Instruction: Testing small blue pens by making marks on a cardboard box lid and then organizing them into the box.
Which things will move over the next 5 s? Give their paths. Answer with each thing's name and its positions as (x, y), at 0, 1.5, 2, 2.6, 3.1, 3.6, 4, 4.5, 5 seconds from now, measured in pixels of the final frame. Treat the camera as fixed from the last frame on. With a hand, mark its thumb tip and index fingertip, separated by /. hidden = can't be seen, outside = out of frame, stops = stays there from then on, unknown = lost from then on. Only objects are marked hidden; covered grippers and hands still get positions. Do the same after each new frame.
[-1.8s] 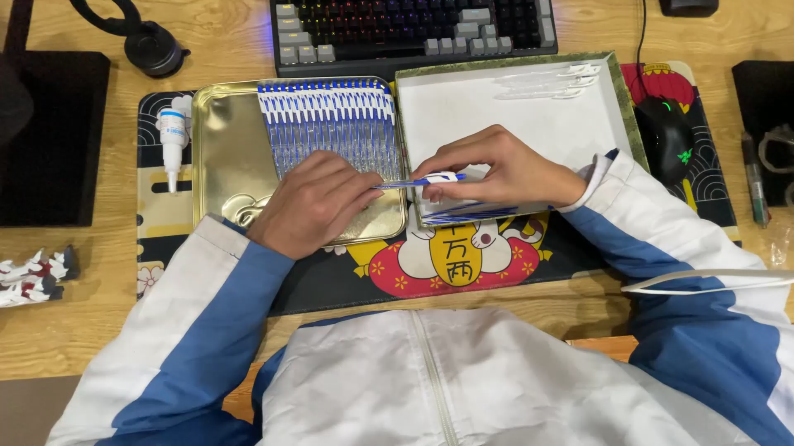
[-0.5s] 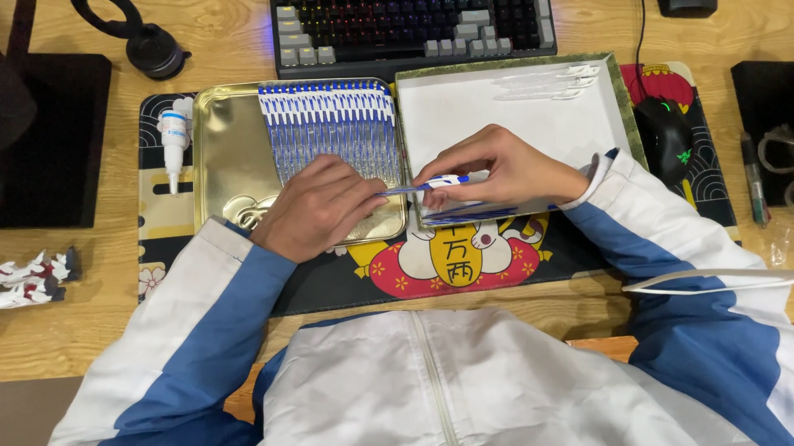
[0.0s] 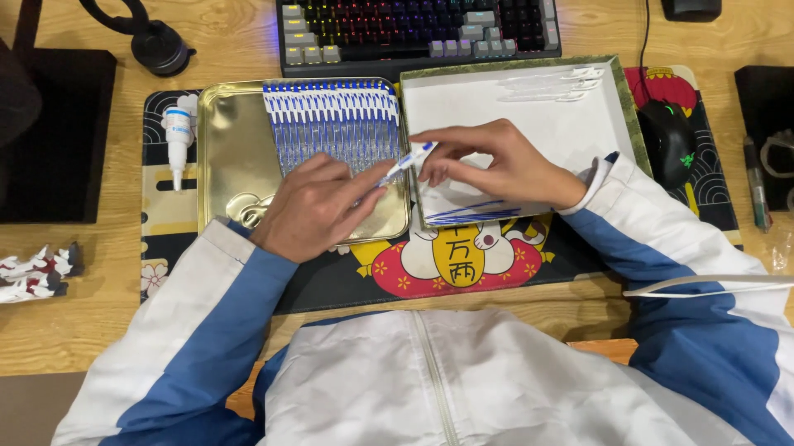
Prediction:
blue and white pen with clear barrel: (395, 171) (260, 132) (266, 130) hidden hidden hidden hidden hidden (266, 132)
empty clear pen barrel: (543, 98) (543, 98) (543, 98) (543, 98) (543, 98) (543, 98) (526, 98) (499, 93) (419, 157)
left hand: (381, 192)/(393, 165) (268, 155)/(259, 178) (271, 144)/(263, 157) (279, 141)/(263, 118) (283, 132)/(261, 115) (285, 129)/(261, 112) (283, 128)/(260, 107) (275, 117)/(269, 89) (375, 178)/(378, 142)
right hand: (436, 168)/(411, 142) (439, 148)/(419, 160) (437, 148)/(423, 165) (436, 155)/(422, 166) (476, 118)/(479, 110) (513, 108)/(514, 105) (524, 95)/(525, 91) (479, 100)/(484, 94) (421, 173)/(410, 160)

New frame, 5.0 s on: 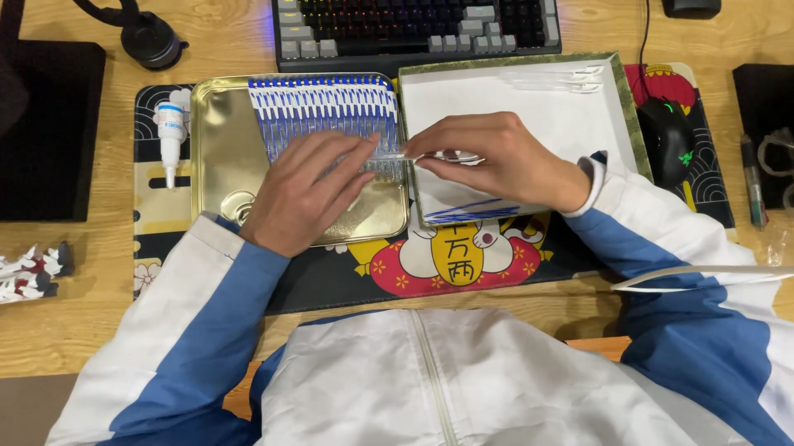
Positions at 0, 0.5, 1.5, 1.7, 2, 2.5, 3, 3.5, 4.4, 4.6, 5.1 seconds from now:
empty clear pen barrel: (422, 156) (417, 148) (424, 155) (421, 153) (414, 143) (411, 139) (412, 137) (429, 161) (482, 153) (548, 105) (560, 88)
thin blue ink refill: hidden hidden hidden hidden hidden (453, 219) (464, 214) (465, 195) stops
left hand: (373, 175)/(376, 138) (361, 164)/(372, 150) (361, 161)/(367, 148) (362, 165)/(370, 152) (356, 159)/(364, 145) (352, 157)/(362, 142) (351, 157)/(361, 143) (374, 182)/(385, 169) (382, 192)/(393, 170) (371, 176)/(378, 152) (369, 174)/(378, 155)
right hand: (421, 171)/(409, 157) (452, 99)/(411, 124) (422, 165)/(405, 100) (422, 178)/(407, 126) (450, 205)/(433, 176) (455, 227)/(458, 223) (449, 231)/(439, 226) (434, 180)/(434, 175) (495, 158)/(504, 150) (560, 111)/(562, 104) (574, 85)/(578, 82)

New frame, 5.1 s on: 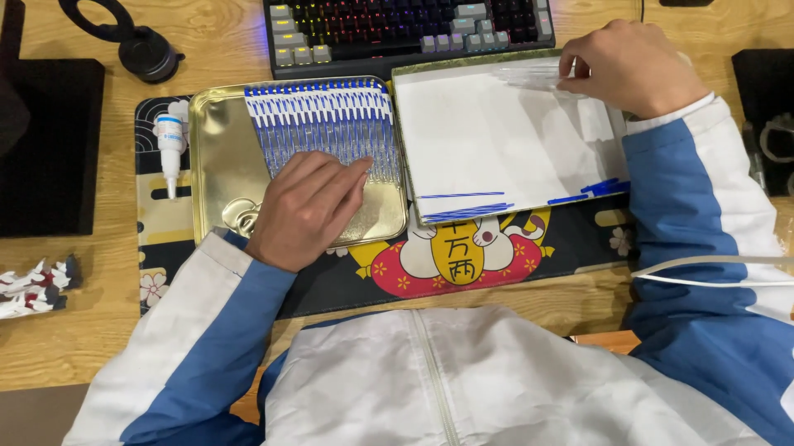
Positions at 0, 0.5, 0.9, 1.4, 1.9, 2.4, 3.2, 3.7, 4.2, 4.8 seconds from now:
blue and white pen with clear barrel: (258, 134) (258, 134) (258, 134) (258, 134) (258, 134) (258, 134) (258, 134) (246, 133) (239, 134) (235, 120)
left hand: (362, 179)/(370, 161) (353, 170)/(340, 174) (288, 167)/(294, 202) (263, 143)/(267, 183) (249, 158)/(282, 161) (223, 120)/(243, 125) (254, 131)/(239, 147) (254, 131)/(237, 145) (243, 136)/(230, 147) (240, 122)/(235, 100)
right hand: (567, 80)/(571, 77) (546, 90)/(576, 76) (499, 93)/(496, 138) (517, 79)/(497, 118) (493, 70)/(465, 43) (514, 100)/(494, 119) (488, 105)/(457, 131) (482, 110)/(456, 136) (482, 114)/(461, 138) (472, 115)/(449, 132)

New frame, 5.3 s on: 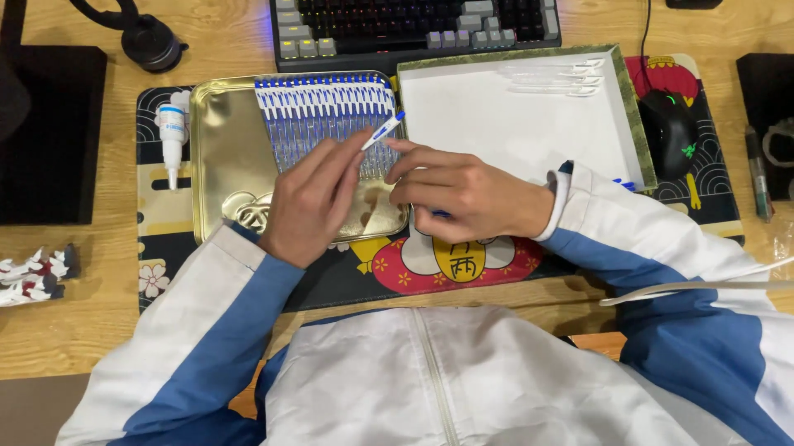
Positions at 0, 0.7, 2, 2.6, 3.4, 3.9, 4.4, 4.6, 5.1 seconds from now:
blue and white pen with clear barrel: (370, 142) (383, 149) (386, 161) (387, 165) (389, 164) (389, 162) (420, 154) (418, 149) (384, 119)
blue pen plunger: hidden hidden (516, 108) (595, 167) (598, 194) (600, 194) hidden hidden hidden
thin blue ink refill: hidden hidden (428, 144) (434, 155) (428, 153) (427, 150) (458, 157) (456, 156) (460, 122)
left hand: (358, 160)/(372, 133) (374, 169)/(381, 135) (369, 171)/(384, 150) (383, 178)/(393, 157) (375, 174)/(389, 156) (374, 172)/(391, 155) (400, 159)/(425, 149) (396, 153)/(417, 148) (360, 137)/(384, 117)
right hand: (407, 200)/(391, 206) (398, 216)/(394, 218) (535, 109)/(530, 99) (609, 166)/(603, 162) (599, 193)/(602, 191) (599, 188)/(603, 183) (446, 175)/(436, 156) (450, 168)/(439, 157) (472, 133)/(439, 109)

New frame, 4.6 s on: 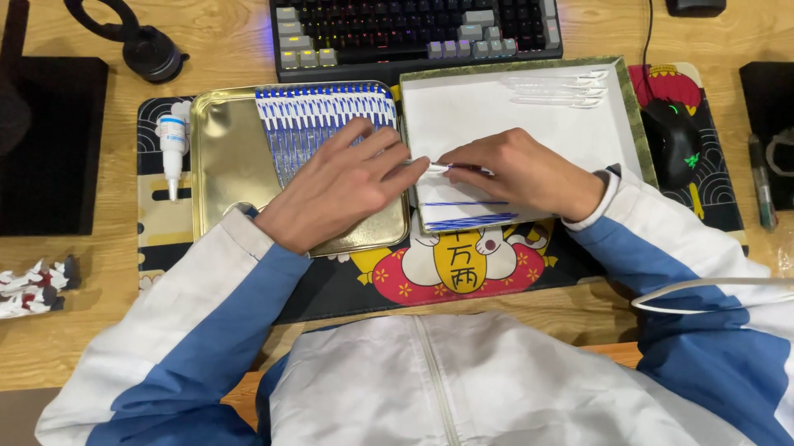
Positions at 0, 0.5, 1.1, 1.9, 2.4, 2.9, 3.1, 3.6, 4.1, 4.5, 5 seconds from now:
blue and white pen with clear barrel: (417, 165) (387, 136) (376, 126) (371, 121) (374, 122) (370, 124) (369, 124) (365, 117) (364, 120) (366, 120) (403, 150)
thin blue ink refill: (457, 166) (460, 131) (475, 116) hidden hidden hidden hidden hidden hidden hidden hidden
small metal pen spring: hidden (426, 124) (424, 97) (464, 126) (448, 128) hidden hidden hidden hidden hidden (407, 95)
left hand: (396, 164)/(416, 158) (359, 146)/(384, 127) (365, 135)/(378, 114) (361, 130)/(374, 109) (361, 131)/(374, 113) (358, 133)/(371, 115) (360, 133)/(371, 114) (349, 127)/(364, 107) (352, 130)/(365, 110) (353, 130)/(366, 111) (389, 155)/(401, 136)
right hand: (450, 177)/(439, 166) (472, 142)/(439, 118) (488, 126)/(449, 98) (481, 161)/(468, 142) (457, 119)/(469, 119) (432, 130)/(431, 127) (425, 126)/(429, 123) (428, 121)/(426, 111) (421, 139)/(406, 102) (421, 131)/(406, 94) (412, 154)/(410, 135)

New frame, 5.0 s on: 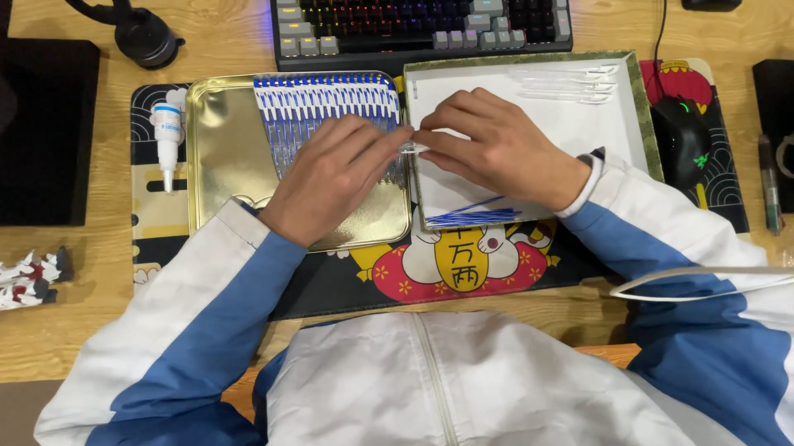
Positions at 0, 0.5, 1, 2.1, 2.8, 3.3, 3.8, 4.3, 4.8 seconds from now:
blue and white pen with clear barrel: (409, 149) (525, 117) (575, 99) (567, 93) stops
blue and white pen with clear barrel: (267, 129) (267, 129) (267, 129) (267, 129) (259, 88) (244, 93) (229, 123) (218, 115) (359, 144)
left hand: (394, 151)/(407, 131) (390, 151)/(401, 127) (377, 152)/(400, 131) (373, 151)/(394, 134) (279, 125)/(287, 96) (273, 123)/(268, 89) (235, 123)/(232, 116) (212, 123)/(205, 119) (356, 155)/(367, 111)
right hand: (418, 150)/(415, 130) (552, 115)/(552, 102) (604, 104)/(608, 97) (604, 67)/(617, 55) (434, 143)/(418, 102) (435, 141)/(417, 104) (435, 140)/(417, 105) (436, 141)/(416, 97) (403, 206)/(398, 201)

